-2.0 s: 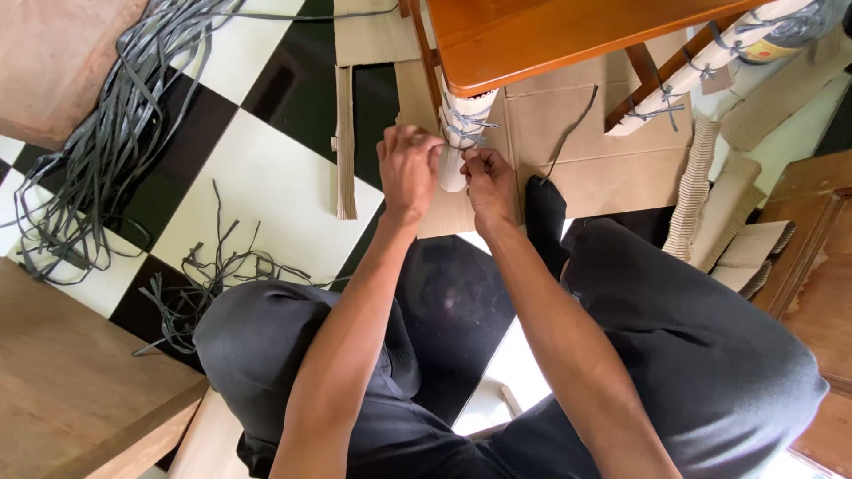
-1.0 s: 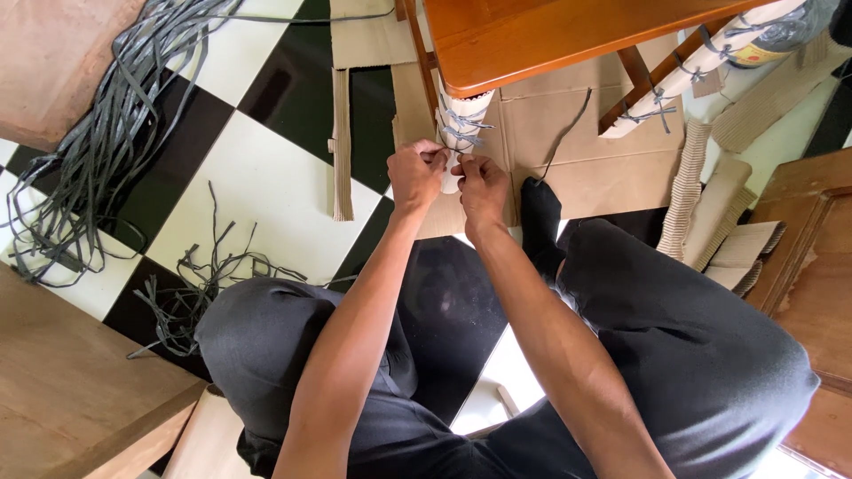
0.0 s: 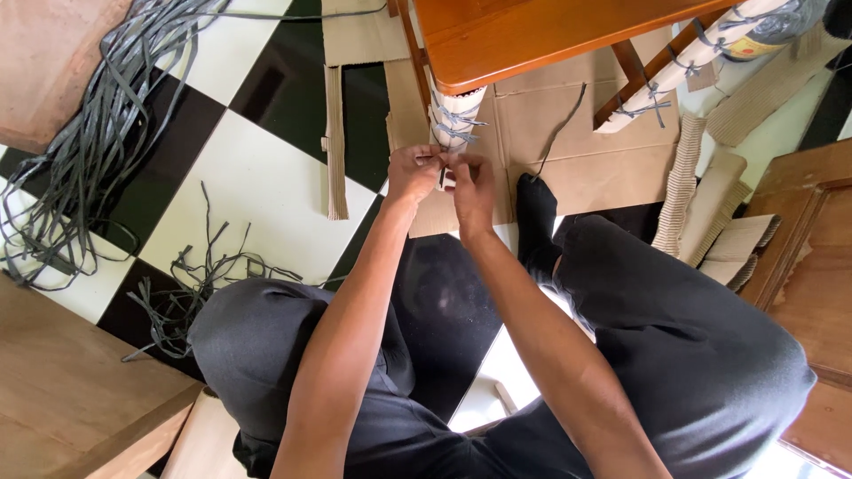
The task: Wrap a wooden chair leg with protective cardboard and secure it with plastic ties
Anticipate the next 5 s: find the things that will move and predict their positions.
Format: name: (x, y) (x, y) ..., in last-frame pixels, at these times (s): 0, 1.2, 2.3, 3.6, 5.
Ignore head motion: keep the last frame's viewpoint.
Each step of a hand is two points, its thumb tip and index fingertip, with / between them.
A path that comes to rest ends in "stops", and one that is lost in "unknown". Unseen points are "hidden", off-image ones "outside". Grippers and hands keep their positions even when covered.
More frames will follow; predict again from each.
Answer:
gray plastic tie: (443, 165) (451, 155) (447, 149) (453, 133) (453, 133)
left hand: (449, 157)/(443, 152) (448, 161)/(450, 161) (441, 160)/(445, 150) (418, 184)/(399, 150) (248, 326)/(234, 323)
right hand: (452, 159)/(455, 161) (453, 152)/(452, 151) (453, 152)/(451, 155) (402, 186)/(409, 189) (259, 275)/(249, 261)

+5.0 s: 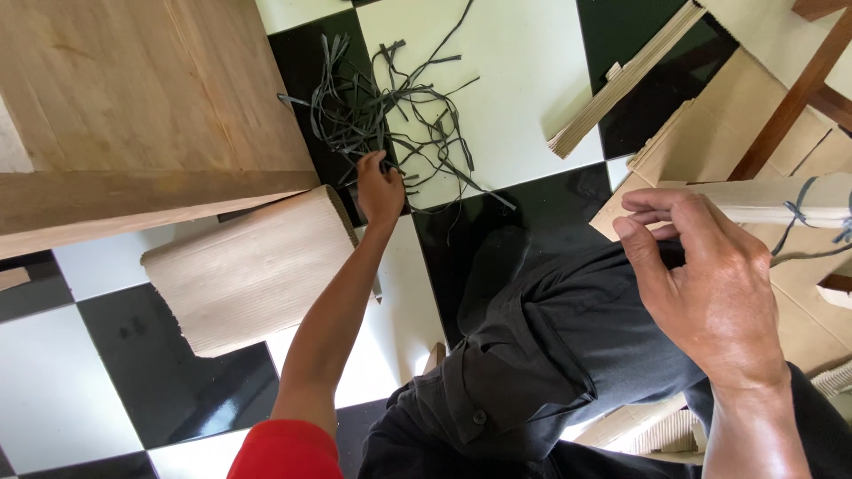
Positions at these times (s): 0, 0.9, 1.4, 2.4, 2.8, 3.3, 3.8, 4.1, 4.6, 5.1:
gray plastic tie: (382, 154) (363, 155) outside (796, 236) (791, 260) (766, 263) (764, 256) (763, 259) (745, 256) (747, 259)
left hand: (392, 170)/(382, 155) (361, 160)/(365, 144) outside (767, 223)/(789, 222) (743, 221)/(739, 219) (723, 228)/(726, 228) (719, 260)/(723, 260) (732, 267)/(734, 264) (706, 235)/(720, 236) (733, 248)/(716, 250)
right hand: (625, 227)/(637, 208) (692, 260)/(699, 248) (816, 341)/(785, 334) (816, 269)/(812, 261) (811, 273)/(805, 269) (768, 271)/(780, 256) (768, 254)/(779, 254) (751, 257)/(765, 246) (752, 259)/(758, 253) (753, 260)/(758, 258)

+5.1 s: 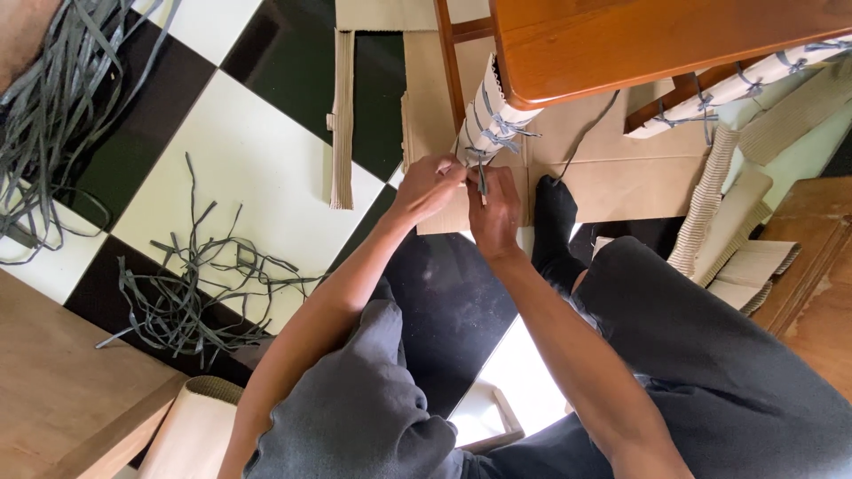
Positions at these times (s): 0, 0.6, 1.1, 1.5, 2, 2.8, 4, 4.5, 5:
gray plastic tie: (475, 173) (467, 163) (463, 155) (465, 156) (471, 158) (479, 168) (480, 163) stops
left hand: (466, 171)/(464, 179) (441, 146)/(439, 155) (433, 136)/(433, 142) (434, 131)/(434, 137) (470, 161)/(462, 151) (473, 163)/(468, 157) (476, 166)/(469, 159) (465, 156)/(468, 158) (472, 164)/(470, 156)
right hand: (471, 175)/(468, 174) (482, 177)/(481, 177) (481, 170)/(483, 171) (486, 164)/(475, 168) (486, 165)/(478, 169) (465, 176)/(460, 180) (482, 164)/(483, 159) (477, 169)/(476, 154) (480, 158)/(474, 165)

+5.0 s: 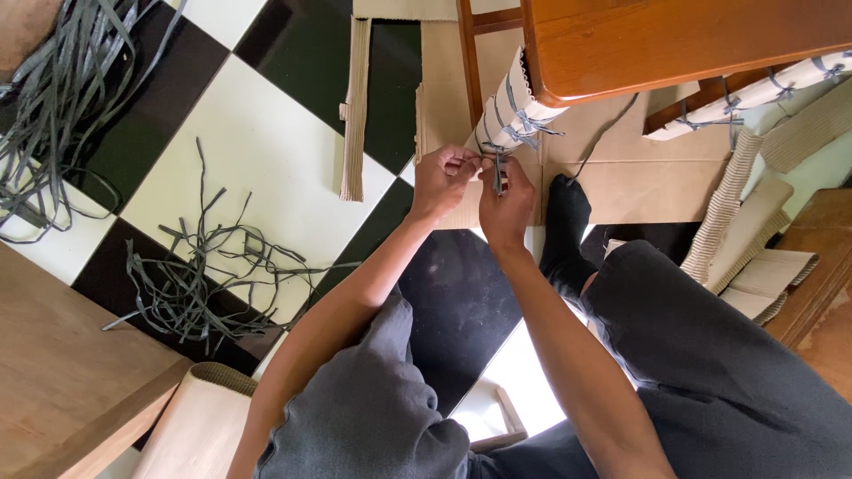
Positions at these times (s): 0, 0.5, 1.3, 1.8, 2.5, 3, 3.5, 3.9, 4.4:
gray plastic tie: hidden hidden hidden (233, 299) (219, 281) (340, 263) (482, 260) (484, 252) (533, 193)
left hand: (479, 165)/(477, 157) (470, 151)/(471, 147) (397, 225)/(399, 220) (262, 303)/(255, 292) (238, 306)/(227, 289) (321, 274)/(328, 247) (302, 362)/(302, 368) (226, 425)/(224, 391) (335, 178)/(347, 171)
right hand: (489, 160)/(482, 167) (501, 164)/(491, 166) (431, 214)/(433, 212) (359, 247)/(360, 246) (371, 253)/(366, 248) (339, 292)/(329, 291) (495, 246)/(477, 245) (502, 231)/(493, 230) (546, 150)/(542, 146)

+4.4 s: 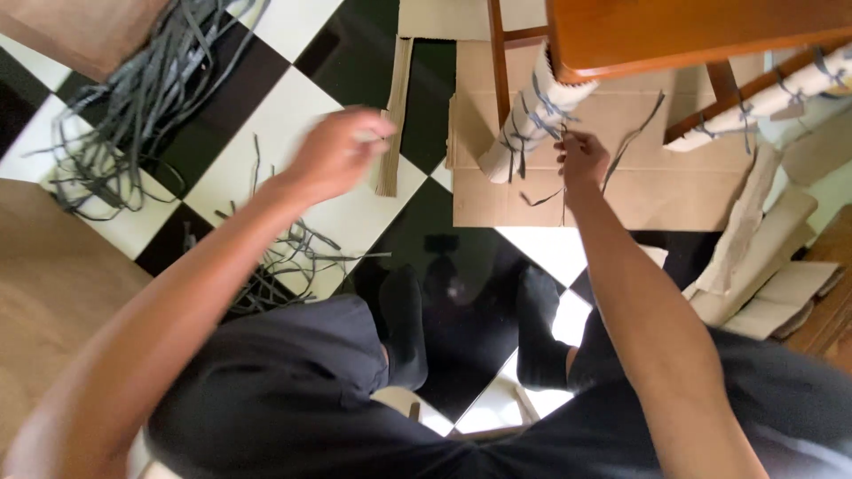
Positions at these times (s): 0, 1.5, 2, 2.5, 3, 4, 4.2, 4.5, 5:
gray plastic tie: (556, 180) (505, 167) (492, 150) (498, 150) (500, 146) (488, 154) (487, 149) (501, 148) (497, 151)
left hand: (381, 138)/(391, 131) (475, 148)/(477, 148) (477, 160)/(480, 157) (496, 164)/(502, 165) (499, 150)/(500, 152) (477, 155)/(481, 158) (480, 156)/(467, 157) (499, 153)/(497, 158) (503, 149)/(494, 155)
right hand: (571, 139)/(567, 136) (520, 169)/(513, 150) (508, 155)/(508, 158) (503, 154)/(501, 148) (509, 152)/(504, 151) (505, 156)/(509, 159) (508, 153)/(510, 155) (504, 147)/(507, 152) (497, 151)/(502, 156)

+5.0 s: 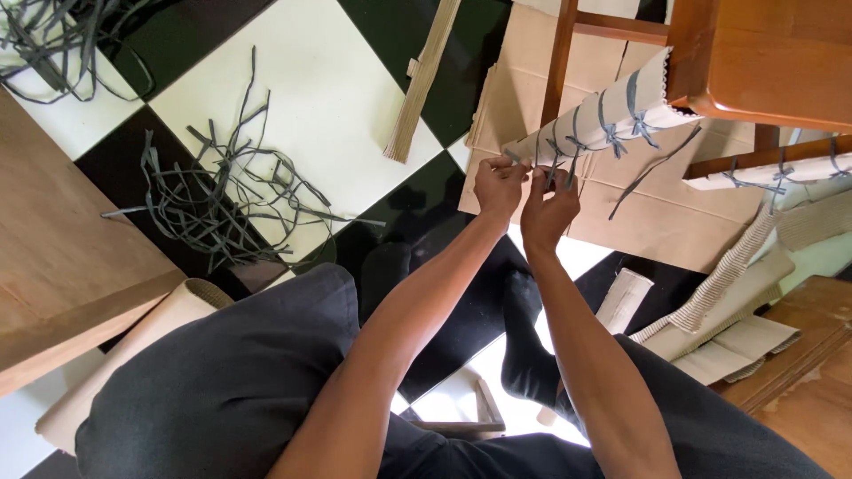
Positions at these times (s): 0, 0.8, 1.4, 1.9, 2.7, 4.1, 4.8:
gray plastic tie: (527, 165) (537, 167) (537, 164) (529, 161) (542, 158) (546, 157) (548, 161)
left hand: (530, 162)/(517, 164) (545, 164)/(531, 159) (543, 163)/(527, 152) (524, 154)/(519, 156) (515, 124)/(517, 128) (532, 130)/(531, 132) (541, 162)/(541, 158)
right hand: (534, 169)/(537, 176) (531, 174)/(533, 174) (531, 174)/(529, 174) (533, 173)/(531, 166) (556, 186)/(552, 187) (559, 174)/(547, 169) (549, 176)/(539, 174)

